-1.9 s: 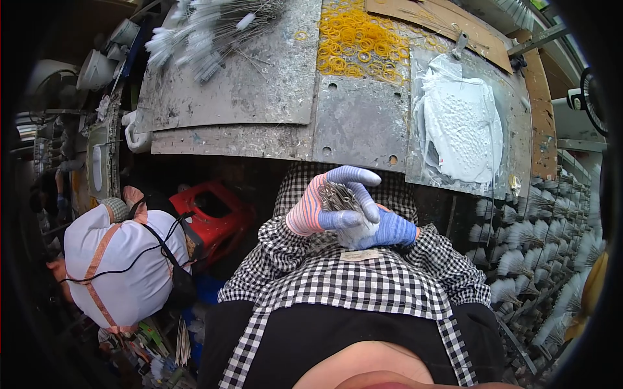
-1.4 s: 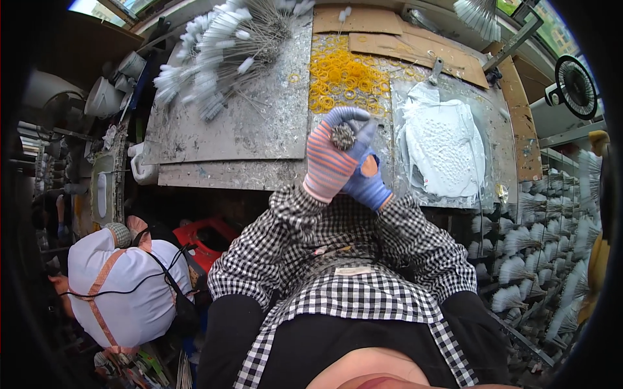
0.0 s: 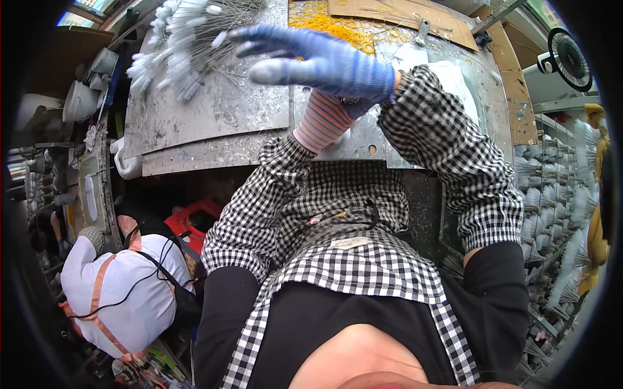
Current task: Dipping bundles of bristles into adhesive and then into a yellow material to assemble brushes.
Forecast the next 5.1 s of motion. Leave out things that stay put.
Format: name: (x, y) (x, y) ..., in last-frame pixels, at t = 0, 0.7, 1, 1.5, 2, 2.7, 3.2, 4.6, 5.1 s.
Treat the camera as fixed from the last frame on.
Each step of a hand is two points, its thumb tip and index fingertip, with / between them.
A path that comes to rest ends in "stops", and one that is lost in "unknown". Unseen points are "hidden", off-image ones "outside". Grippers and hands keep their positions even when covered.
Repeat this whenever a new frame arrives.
bundle of white wire-stem brushes: (343, 112) (330, 105) (343, 105) (347, 121) (349, 130) (329, 116) (334, 113) (351, 98) (346, 105)
left hand: (369, 96)/(362, 62) (329, 73)/(346, 63) (362, 70)/(372, 64) (363, 96)/(371, 89) (365, 107)/(363, 100) (345, 104)/(350, 90) (355, 96)/(356, 88) (358, 82)/(353, 82) (368, 90)/(371, 81)
right hand: (259, 88)/(235, 42) (313, 108)/(320, 96) (316, 102)/(321, 87) (324, 112)/(328, 102) (321, 95)/(324, 90) (309, 118)/(308, 107) (313, 113)/(321, 97) (331, 104)/(330, 86) (321, 110)/(330, 88)

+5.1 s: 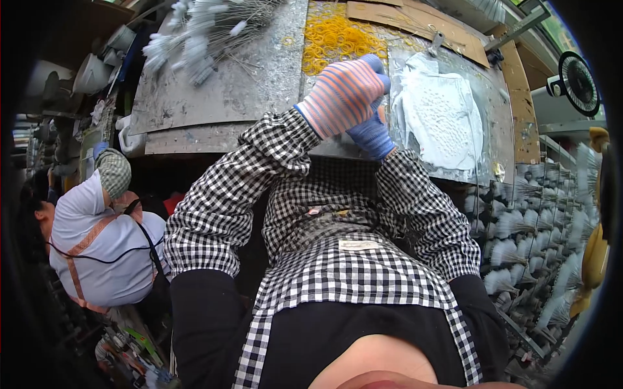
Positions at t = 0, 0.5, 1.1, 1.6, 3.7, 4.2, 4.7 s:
bundle of white wire-stem brushes: (360, 109) (364, 115) (476, 145) (465, 144) (405, 104) (274, 88) (294, 66)
left hand: (385, 95)/(388, 86) (387, 105)/(392, 100) (500, 135)/(505, 136) (487, 135)/(487, 132) (452, 116)/(453, 100) (318, 113)/(314, 113) (330, 33)/(326, 29)
right hand: (334, 113)/(346, 92) (339, 117)/(349, 109) (441, 142)/(446, 123) (434, 139)/(444, 123) (412, 124)/(418, 108) (329, 64)/(330, 62) (342, 31)/(334, 36)

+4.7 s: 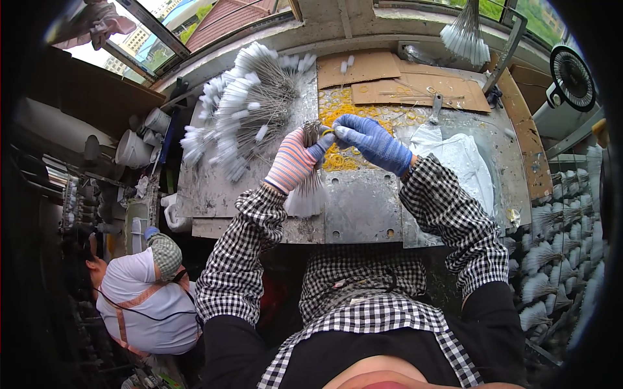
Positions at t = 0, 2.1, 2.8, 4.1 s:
bundle of white wire-stem brushes: (308, 170) (373, 200) (321, 204) (351, 186)
left hand: (331, 137)/(328, 130) (348, 183)/(380, 175) (317, 213)/(328, 200) (354, 172)/(356, 166)
right hand: (341, 131)/(336, 134) (364, 336)/(369, 331) (419, 376)/(422, 347) (407, 213)/(410, 194)

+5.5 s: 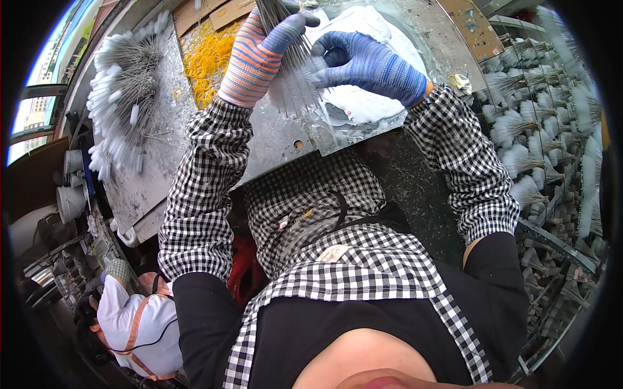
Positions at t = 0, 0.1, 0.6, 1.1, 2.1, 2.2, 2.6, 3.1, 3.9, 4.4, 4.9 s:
bundle of white wire-stem brushes: (292, 58) (302, 54) (362, 35) (372, 53) (346, 48) (325, 58) (299, 44) (277, 29) (302, 19) (291, 11) (344, 16)
yellow rubber band: hidden hidden hidden (393, 55) hidden hidden hidden outside outside outside (350, 1)
left hand: (293, 18)/(297, 12) (320, 24)/(321, 15) (381, 28)/(382, 9) (375, 62)/(383, 43) (364, 44)/(361, 34) (356, 27)/(346, 17) (301, 1)/outside (281, 4)/outside (327, 9)/outside outside (359, 21)/outside
right hand: (314, 82)/(314, 60) (326, 78)/(327, 65) (358, 62)/(355, 51) (361, 72)/(352, 61) (351, 67)/(355, 56) (350, 60)/(358, 48) (331, 50)/(329, 29) (304, 56)/(314, 40) (330, 47)/(334, 33) (318, 45)/(326, 30) (343, 48)/(346, 35)

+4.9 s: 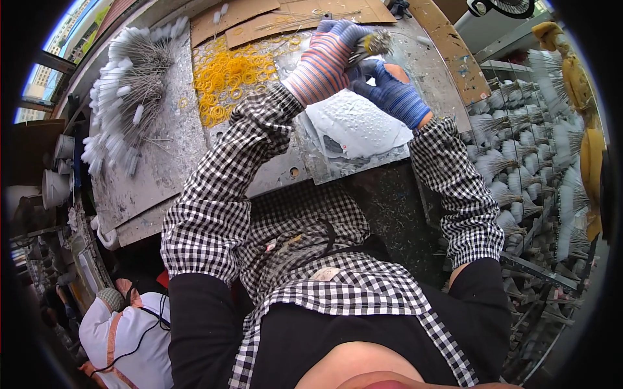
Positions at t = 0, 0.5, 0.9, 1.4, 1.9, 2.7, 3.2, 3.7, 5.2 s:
bundle of white wire-stem brushes: (358, 56) (361, 90) (368, 92) (381, 88) (384, 98) (276, 73) (273, 172) (241, 172) (236, 184)
yellow rubber band: (368, 44) (373, 93) (380, 96) (395, 90) (398, 103) (225, 53) hidden hidden hidden
left hand: (371, 63)/(375, 38) (360, 88)/(378, 77) (364, 91)/(383, 78) (372, 88)/(393, 76) (375, 93)/(394, 86) (274, 59)/(265, 45) (286, 180)/(276, 165) (231, 191)/(240, 171) (248, 189)/(242, 157)
right hand: (352, 86)/(356, 74) (352, 98)/(356, 93) (355, 101)/(355, 94) (357, 101)/(355, 93) (358, 104)/(352, 93) (389, 94)/(395, 76) (363, 153)/(363, 145) (332, 174)/(329, 166) (326, 214)/(322, 212)

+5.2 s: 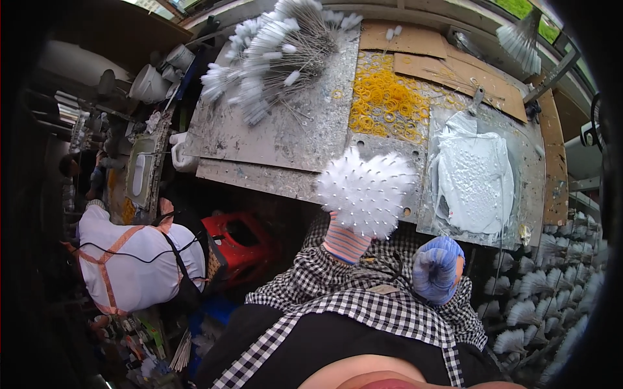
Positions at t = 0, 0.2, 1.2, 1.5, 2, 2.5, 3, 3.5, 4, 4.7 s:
bundle of white wire-stem brushes: (365, 193) (398, 198) (265, 54) (269, 54) (267, 54) (268, 59) (409, 7) (471, 17) (463, 10) (463, 10)
yellow rubber band: hidden hidden (230, 10) (236, 9) (230, 18) (237, 15) outside hidden hidden hidden
loose bunch of white wire-stem brushes: hidden hidden hidden hidden hidden hidden hidden hidden (274, 104) (263, 122)
left hand: (373, 203)/(381, 174) (408, 198)/(413, 177) (238, 5)/(248, 7) (251, 3)/(255, 5) (255, 13)/(238, 9) (259, 13)/(256, 7) outside (482, 36)/outside (299, 113)/(307, 92) (276, 124)/(282, 104)
right hand: (421, 257)/(423, 256) (453, 252)/(458, 251) outside outside outside outside (454, 92)/(452, 70) (526, 121)/(494, 97) (375, 127)/(362, 117) (305, 74)/(302, 70)

